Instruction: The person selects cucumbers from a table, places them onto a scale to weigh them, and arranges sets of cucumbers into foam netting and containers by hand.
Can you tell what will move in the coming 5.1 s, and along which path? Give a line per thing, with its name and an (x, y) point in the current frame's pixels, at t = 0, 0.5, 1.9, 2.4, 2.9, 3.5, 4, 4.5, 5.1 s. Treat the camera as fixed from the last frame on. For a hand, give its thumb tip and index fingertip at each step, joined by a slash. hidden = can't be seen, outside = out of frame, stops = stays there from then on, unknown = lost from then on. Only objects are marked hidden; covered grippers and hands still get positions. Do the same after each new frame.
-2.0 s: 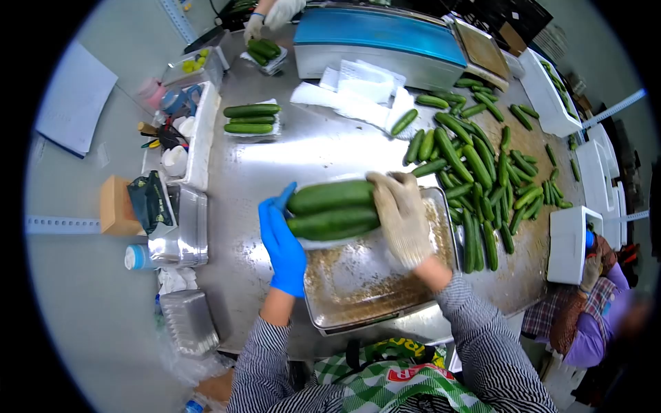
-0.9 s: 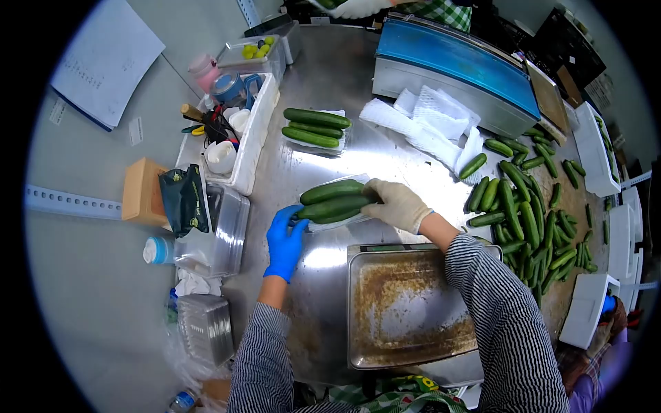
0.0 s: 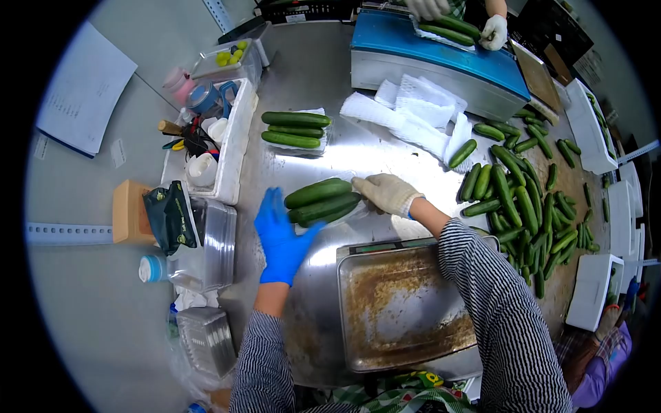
tray of dark cucumbers on foam netting: (322, 201) (320, 194) (296, 133) stops
thick light green cucumber: (528, 210) (528, 210) (528, 210) (528, 210) (528, 210) (528, 207) (541, 225) (542, 285) (546, 263)
left hand: (319, 218)/(281, 188) (317, 215)/(317, 177) (280, 91)/(283, 74) (278, 103)/(289, 88) (269, 97)/(278, 83) (369, 129)/(384, 112) (560, 253)/(539, 233) (560, 290)/(551, 295) (560, 281)/(555, 259)
right hand: (354, 180)/(368, 200) (463, 189)/(458, 191) (522, 308)/(520, 304) (518, 308)/(515, 306) (521, 308)/(520, 304) (536, 224)/(542, 221) (560, 248)/(547, 242) (569, 238)/(562, 237) (570, 243)/(560, 245)

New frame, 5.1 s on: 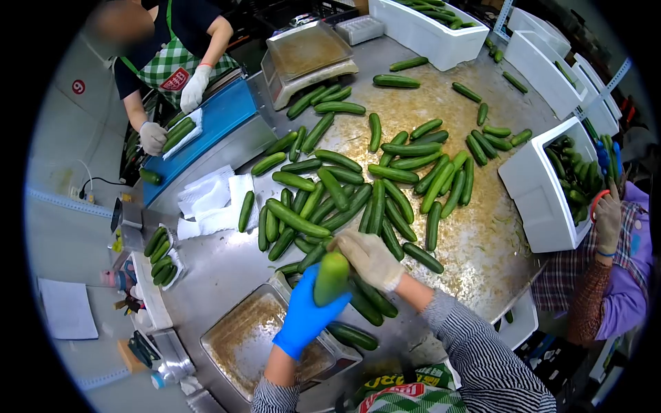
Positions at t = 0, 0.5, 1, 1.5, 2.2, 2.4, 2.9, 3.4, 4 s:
thick light green cucumber: (332, 277) (289, 202) (276, 240) (231, 318) (250, 349) stops
straight green cucumber: hidden hidden (292, 264) (251, 325) (258, 342) stops
short dark green cucumber: hidden hidden hidden (257, 259) (271, 333) stops
long dark green cucumber: hidden hidden hidden (248, 243) (258, 315) stops
long green cucumber: (377, 208) (377, 208) (377, 208) (377, 208) (375, 206) (371, 228) (383, 220) stops
thick dark green cucumber: (353, 336) (353, 336) (353, 336) (353, 336) (353, 336) (353, 336) (353, 336) (363, 327) (363, 342)
left hand: (347, 295)/(333, 270) (289, 196)/(292, 201) (281, 233)/(291, 238) (229, 306)/(237, 302) (248, 352)/(229, 344) (242, 362)/(228, 354) (243, 379)/(238, 373) (244, 397)/(239, 392) (208, 412)/(202, 412)
right hand: (342, 239)/(338, 245) (340, 200)/(349, 185) (341, 177)/(345, 150) (256, 273)/(265, 242) (371, 210)/(385, 199) (373, 224)/(364, 214) (365, 298)/(366, 285) (374, 346)/(373, 332) (370, 356)/(375, 338)

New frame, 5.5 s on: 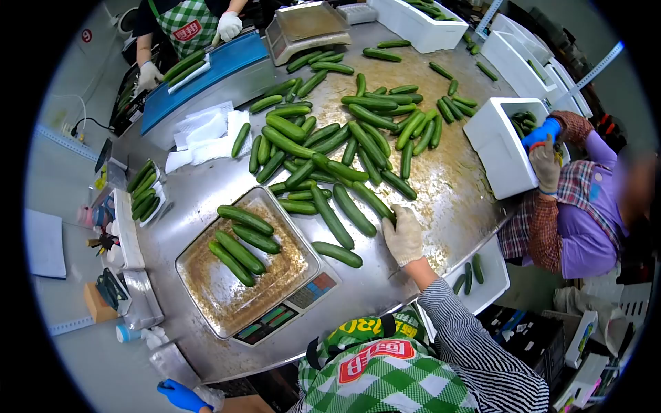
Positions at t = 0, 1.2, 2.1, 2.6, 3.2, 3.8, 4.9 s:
straight green cucumber: (240, 252) (240, 252) (240, 252) (240, 252) (240, 252) (231, 250) (375, 210)
thick dark green cucumber: (337, 254) (263, 279) (268, 289) stops
left hand: (162, 379)/(162, 382) (208, 371)/(211, 377) (208, 379)/(212, 383) (207, 377)/(211, 381) (207, 368)/(212, 374) (204, 363)/(209, 369) (227, 356)/(227, 360)
right hand: (388, 218)/(394, 209) (284, 261)/(281, 250) (314, 282)/(310, 276) (285, 269)/(284, 262) (246, 260)/(248, 237) (235, 269)/(239, 248) (361, 240)/(368, 219)

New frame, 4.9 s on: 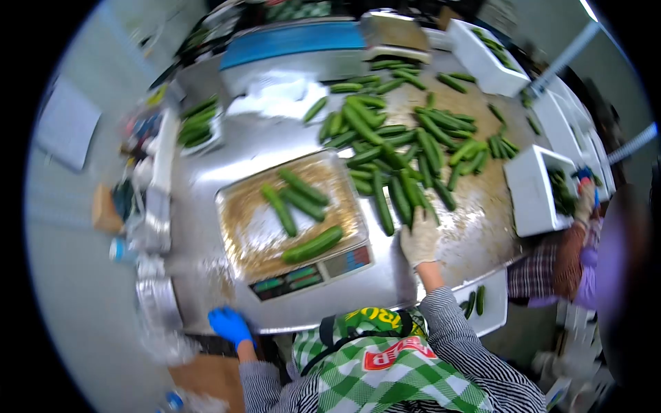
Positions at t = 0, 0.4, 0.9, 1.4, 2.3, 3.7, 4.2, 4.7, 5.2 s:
clear plastic tray: hidden hidden hidden hidden hidden (209, 293) (194, 316) (181, 352) (260, 151)
slim green cucumber: (454, 176) (454, 176) (452, 168) (316, 180) stops
small light green cucumber: hidden (479, 158) (479, 158) (479, 158) (481, 159) (502, 280) hidden hidden hidden
white foam net sleeve: (314, 102) (314, 102) (314, 102) (314, 102) (314, 102) (314, 102) (314, 102) (319, 95) (275, 142)
left hand: (225, 309)/(223, 313) (218, 309)/(214, 312) (222, 313)/(219, 314) (227, 313)/(222, 311) (227, 309)/(223, 310) (222, 307)/(218, 309) (214, 325)/(210, 327) (198, 356)/(199, 356) (220, 187)/(232, 167)
right hand: (409, 226)/(421, 209) (443, 210)/(451, 197) (458, 173)/(457, 167) (360, 178)/(364, 179) (475, 162)/(473, 165) (502, 272)/(498, 270) (367, 118)/(367, 119) (317, 91)/(325, 92) (283, 128)/(291, 113)

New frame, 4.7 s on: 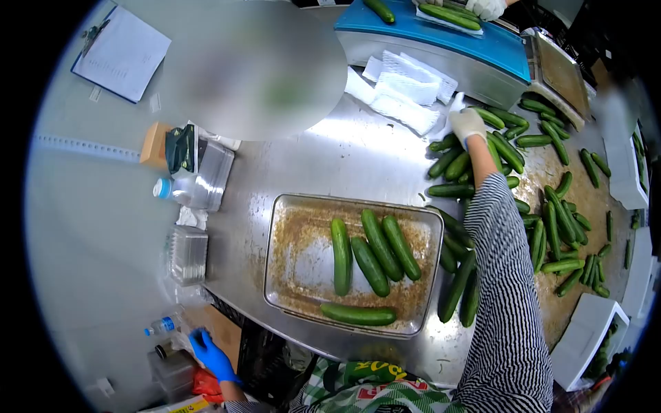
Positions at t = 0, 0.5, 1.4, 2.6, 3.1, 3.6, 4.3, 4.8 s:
long green cucumber: (533, 253) (533, 253) (533, 253) (533, 253) (533, 253) (533, 253) (515, 237) (482, 243)
thick dark green cucumber: (358, 314) (358, 314) (358, 314) (358, 314) (354, 321) (466, 288) stops
clear plastic tray: (188, 322) (321, 279) (264, 314) (324, 391) (350, 383) (396, 387) (405, 378) (405, 378)
white foam net sleeve: (452, 114) (359, 247) (412, 309) (330, 382) (355, 380) (398, 385) (406, 376) (407, 375)
left hand: (202, 332)/(203, 331) (246, 310)/(272, 283) (234, 328)/(239, 328) (312, 400)/(319, 392) (326, 387)/(340, 388) (370, 391)/(389, 386) (383, 390)/(397, 380) (383, 389)/(394, 380)
right hand: (452, 109)/(461, 113) (372, 269)/(403, 214) (436, 341)/(438, 317) outside/(326, 400) (363, 347)/(374, 329) (463, 307)/(482, 295) (542, 235)/(531, 224) (501, 253)/(504, 233)

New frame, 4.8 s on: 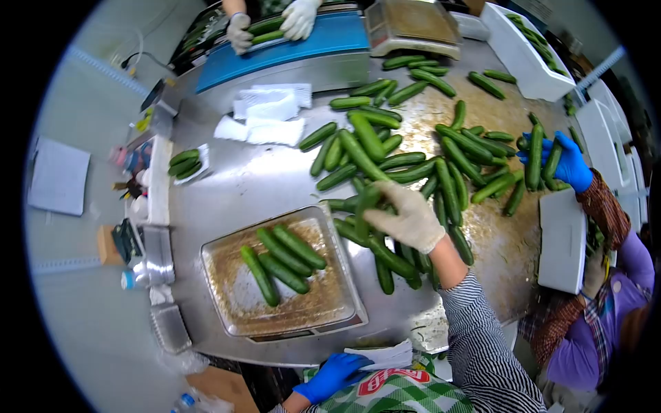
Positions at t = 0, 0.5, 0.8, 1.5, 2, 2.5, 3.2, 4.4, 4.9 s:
short dark green cucumber: (284, 274) (284, 274) (284, 274) (284, 274) (284, 274) (277, 268) (239, 261) (236, 297) (236, 297)
long green cucumber: (365, 211) (317, 246) (317, 246) (317, 246) (300, 244) (287, 256) (265, 277) (292, 248) (256, 285)
clear plastic tray: (379, 358) (380, 364) (382, 373) (339, 387) (227, 354) (216, 337) (188, 333) (199, 330) (200, 327)
white foam net sleeve: (381, 355) (382, 361) (381, 372) (340, 385) (227, 351) (216, 336) (188, 331) (199, 328) (201, 325)
left hand: (364, 376)/(369, 364) (365, 384)/(376, 363) (360, 387)/(369, 370) (325, 398)/(332, 388) (226, 375)/(221, 365) (215, 359)/(208, 349) (190, 356)/(182, 347) (199, 355)/(191, 345) (202, 352)/(193, 341)
right hand: (370, 211)/(371, 192) (349, 245)/(359, 234) (364, 377)/(367, 362) (366, 308)/(376, 302) (312, 269)/(303, 243) (260, 262)/(272, 249) (232, 285)/(229, 264) (329, 263)/(331, 243) (292, 297)/(301, 273)

